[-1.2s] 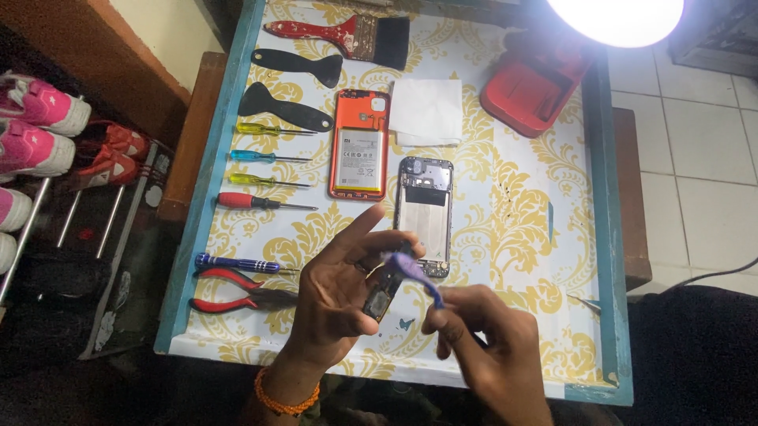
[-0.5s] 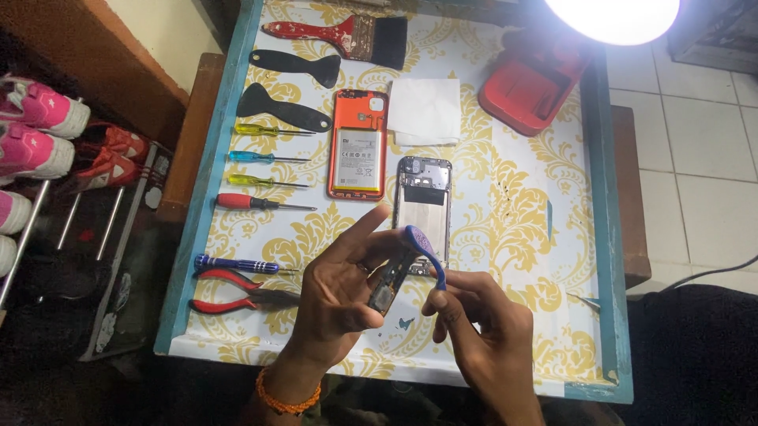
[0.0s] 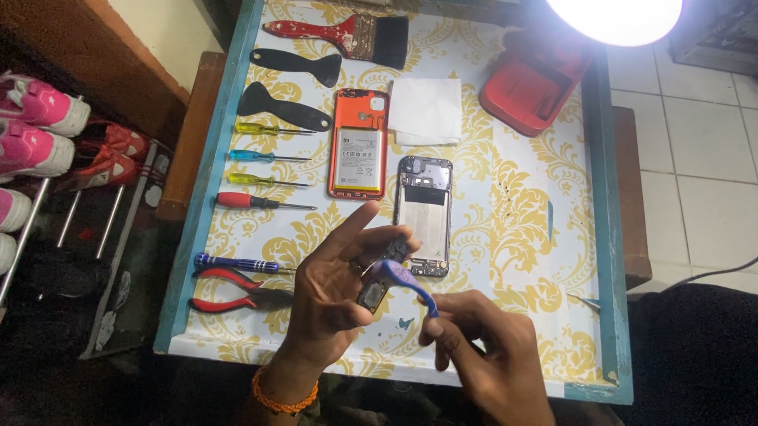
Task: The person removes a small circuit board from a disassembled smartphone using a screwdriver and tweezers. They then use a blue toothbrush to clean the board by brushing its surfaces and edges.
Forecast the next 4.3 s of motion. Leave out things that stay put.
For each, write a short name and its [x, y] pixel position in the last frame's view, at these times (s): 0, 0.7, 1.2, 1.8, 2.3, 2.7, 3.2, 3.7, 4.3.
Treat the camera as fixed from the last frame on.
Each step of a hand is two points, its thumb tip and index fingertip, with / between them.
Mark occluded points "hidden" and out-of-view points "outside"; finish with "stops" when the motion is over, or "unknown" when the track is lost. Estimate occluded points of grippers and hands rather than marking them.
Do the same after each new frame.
blue toothbrush: [431, 305] [419, 335] [440, 284] [418, 333] [435, 294] [429, 301] [439, 287] [431, 301] [444, 279]
right hand: [428, 322]/[423, 312] [414, 351]/[410, 342] [435, 305]/[436, 294] [413, 347]/[409, 348] [433, 310]/[431, 305] [427, 318]/[423, 315] [436, 307]/[434, 298] [428, 320]/[423, 310] [437, 298]/[439, 289]

